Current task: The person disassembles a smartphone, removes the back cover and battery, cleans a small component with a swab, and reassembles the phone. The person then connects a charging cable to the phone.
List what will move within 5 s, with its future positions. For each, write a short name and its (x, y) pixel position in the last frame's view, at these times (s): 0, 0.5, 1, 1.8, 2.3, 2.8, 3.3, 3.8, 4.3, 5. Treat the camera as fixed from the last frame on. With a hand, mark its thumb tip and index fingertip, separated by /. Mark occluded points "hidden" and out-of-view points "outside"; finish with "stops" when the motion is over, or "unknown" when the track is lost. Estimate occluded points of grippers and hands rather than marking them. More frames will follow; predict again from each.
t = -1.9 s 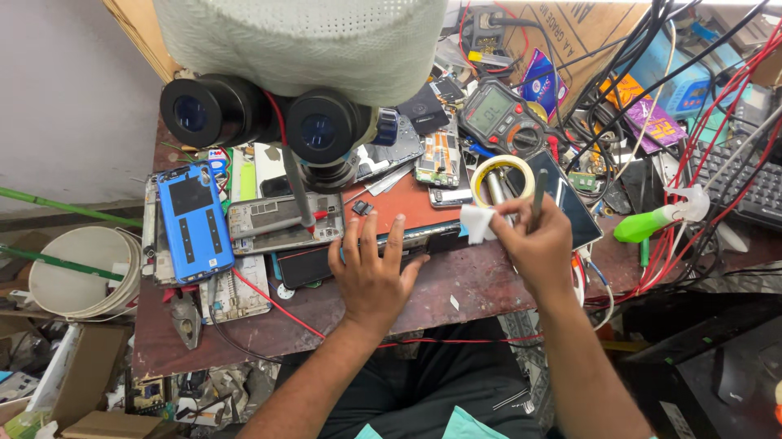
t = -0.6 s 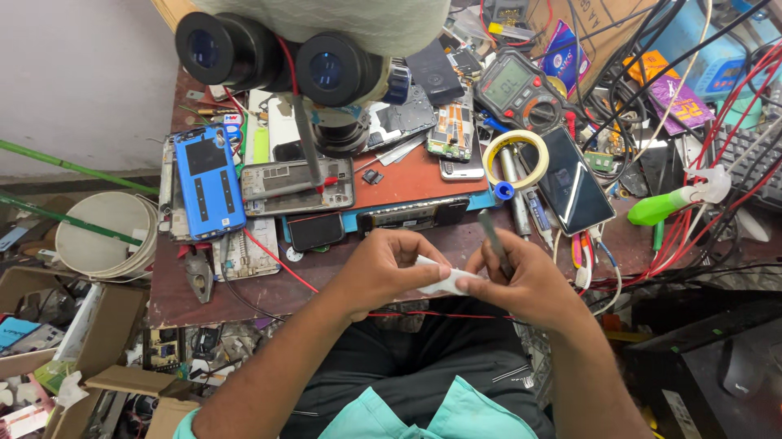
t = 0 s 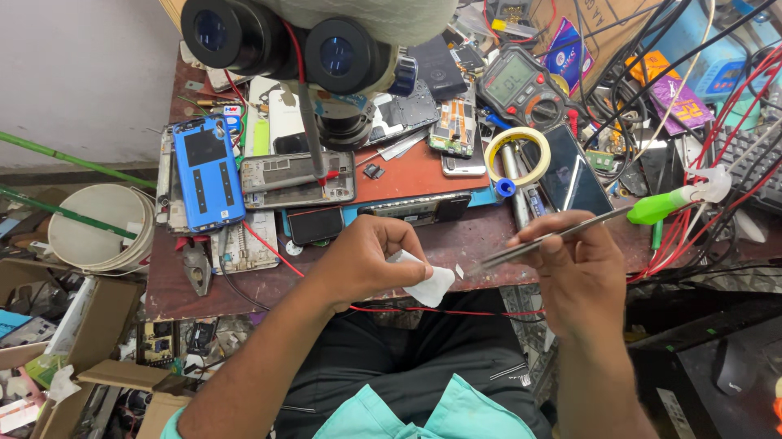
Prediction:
small white cloth wipe: (426, 282) (431, 288) (444, 287) (471, 308) (462, 287) (476, 312) (488, 313) (436, 287) (405, 232) (416, 243)
metal tweezers: (550, 239) (518, 245) (540, 245) (497, 269) hidden hidden hidden hidden hidden hidden
green spray bottle: (674, 201) (674, 201) (674, 201) (674, 201) (674, 201) (674, 201) (674, 201) (674, 201) (674, 201) (609, 249)
left hand: (427, 272)/(418, 273) (428, 284)/(419, 282) (438, 282)/(431, 281) (465, 330)/(467, 305) (458, 291)/(451, 280) (458, 322)/(461, 297) (462, 328)/(470, 302) (428, 271)/(429, 276) (399, 222)/(393, 223) (415, 232)/(417, 228)
right hand: (545, 240)/(542, 221) (527, 239)/(520, 234) (550, 243)/(554, 233) (513, 237)/(509, 242) (468, 269)/(488, 236) (471, 310)/(470, 288) (492, 311)/(498, 293) (440, 294)/(422, 224) (700, 167)/outside (598, 210)/(601, 198)

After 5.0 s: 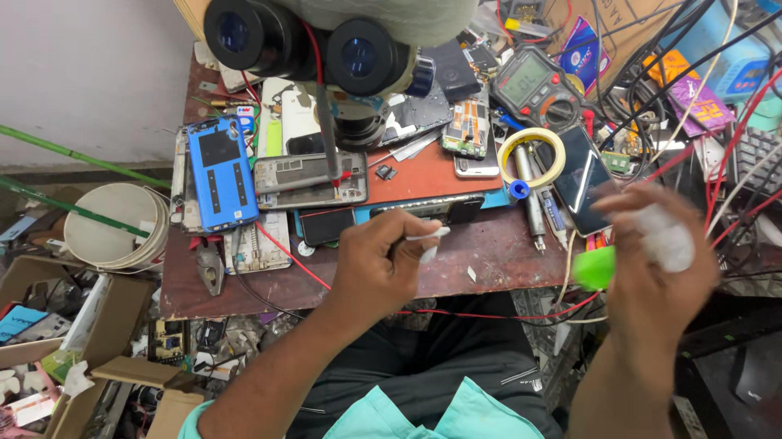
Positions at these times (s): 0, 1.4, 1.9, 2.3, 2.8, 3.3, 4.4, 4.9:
small white cloth wipe: (431, 244) (492, 308) (489, 306) (489, 306) (489, 308) (484, 303) (437, 288) (416, 253)
green spray bottle: (629, 252) (504, 330) (502, 331) (502, 330) (501, 330) (497, 327) (703, 229) (696, 218)
left hand: (431, 233)/(432, 230) (456, 304)/(475, 297) (456, 300)/(474, 295) (456, 301)/(475, 294) (456, 303)/(476, 296) (449, 298)/(473, 291) (437, 276)/(438, 274) (421, 245)/(414, 246)
right hand: (620, 213)/(623, 200) (567, 315)/(481, 316) (572, 315)/(484, 319) (573, 313)/(483, 319) (560, 320)/(481, 310) (566, 308)/(483, 315) outside/(733, 182) (711, 174)/outside

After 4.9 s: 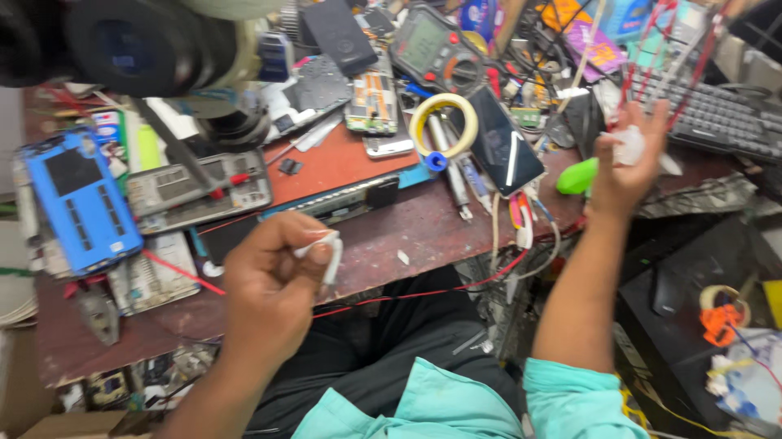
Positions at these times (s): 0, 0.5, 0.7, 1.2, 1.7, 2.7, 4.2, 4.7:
small white cloth wipe: (328, 254) (350, 244) (320, 242) (339, 270) (315, 261) (375, 353) (386, 207) (376, 210)
metal tweezers: hidden hidden (318, 285) (365, 308) (377, 306) (396, 270) (446, 217) (438, 219)
black smartphone: (336, 204) (336, 204) (336, 204) (336, 204) (336, 204) (336, 204) (355, 209) (355, 210)
left hand: (331, 244)/(325, 246) (349, 238)/(352, 240) (313, 235)/(312, 235) (324, 287)/(345, 254) (310, 276)/(328, 259) (353, 375)/(369, 370) (351, 221)/(347, 203) (349, 219)/(346, 206)
right hand: (606, 120)/(676, 83) (638, 178)/(675, 153) (333, 295)/(319, 257) (384, 299)/(372, 329) (375, 281)/(365, 231) (384, 331)/(375, 330) (395, 211)/(398, 205) (383, 211)/(388, 206)

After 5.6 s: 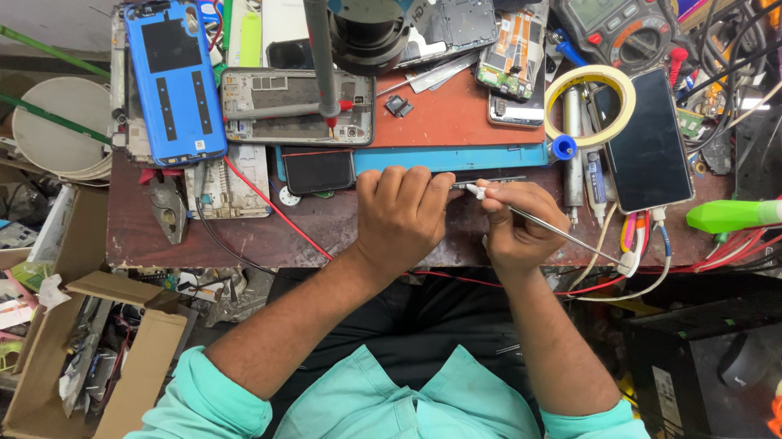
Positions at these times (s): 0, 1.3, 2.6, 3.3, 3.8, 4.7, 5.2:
small white cloth wipe: (475, 190) (474, 191) (472, 192) (474, 190) (601, 169) (457, 180) (433, 103)
metal tweezers: (550, 227) (545, 229) (538, 241) (538, 246) (690, 218) (523, 204) (519, 221)
black smartphone: (455, 184) (454, 185) (454, 185) (454, 184) (457, 174) (476, 173) (467, 188)
left hand: (444, 186)/(445, 176) (442, 186)/(443, 177) (440, 188)/(443, 176) (436, 189)/(443, 176) (441, 182)/(447, 172) (458, 191)/(444, 180) (481, 154)/(444, 147)
right hand: (486, 193)/(493, 189) (480, 193)/(488, 189) (477, 195)/(484, 192) (479, 192)/(489, 191) (631, 177)/(622, 167) (486, 181)/(502, 178) (485, 187)/(495, 196)

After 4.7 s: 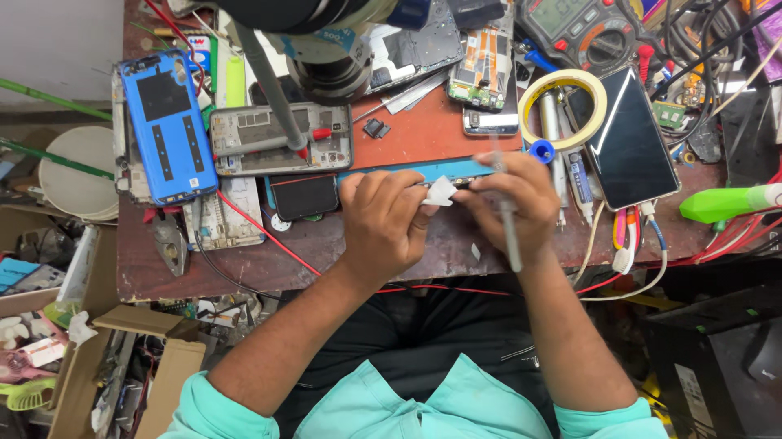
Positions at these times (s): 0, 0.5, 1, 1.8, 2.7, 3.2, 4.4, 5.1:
small white cloth wipe: (440, 191) (407, 119) (396, 132) stops
metal tweezers: (506, 210) (503, 226) (594, 211) (514, 222) (519, 221) (521, 220) (523, 202) (524, 212)
black smartphone: (455, 184) (446, 197) (446, 204) (424, 180) (432, 179) (432, 177) (430, 170) (434, 181)
left hand: (439, 202)/(425, 193) (458, 165)/(424, 161) (444, 188)/(448, 205) (451, 233)/(428, 151) (452, 233)/(439, 161) (452, 235)/(433, 153) (470, 219)/(419, 155) (456, 236)/(428, 149)
right hand: (469, 190)/(483, 186) (468, 196)/(477, 204) (559, 190)/(570, 161) (483, 202)/(487, 198) (478, 197)/(492, 200) (478, 195)/(492, 200) (491, 181)/(502, 183) (483, 195)/(487, 191)

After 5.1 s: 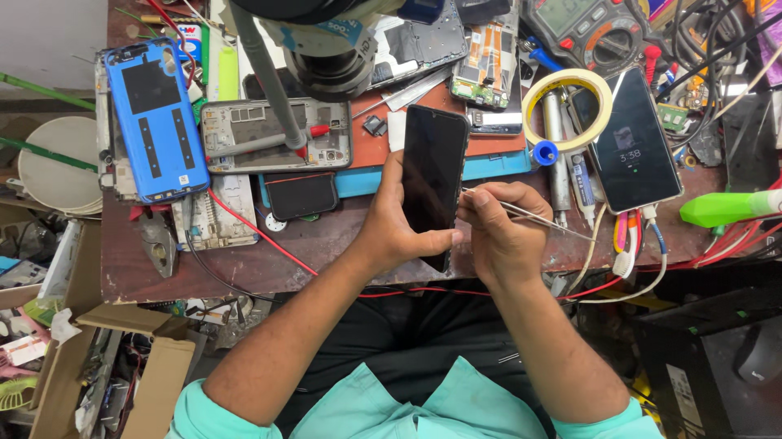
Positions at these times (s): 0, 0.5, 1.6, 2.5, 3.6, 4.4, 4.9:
metal tweezers: (525, 213) (524, 215) (525, 211) (524, 209) (516, 206) (516, 205) (500, 211)
black smartphone: (434, 180) (433, 181) (431, 181) (429, 180) (431, 180) (428, 180) (414, 178)
left hand: (456, 238)/(429, 148) (457, 238)/(427, 148) (459, 236)/(418, 146) (459, 234)/(418, 147) (459, 234)/(417, 144) (455, 233)/(416, 145) (446, 230)/(402, 139)
right hand: (483, 195)/(487, 192) (481, 195)/(485, 194) (475, 192)/(482, 191) (472, 192)/(480, 190) (473, 189)/(478, 190) (470, 187)/(477, 187) (467, 183)/(463, 176)

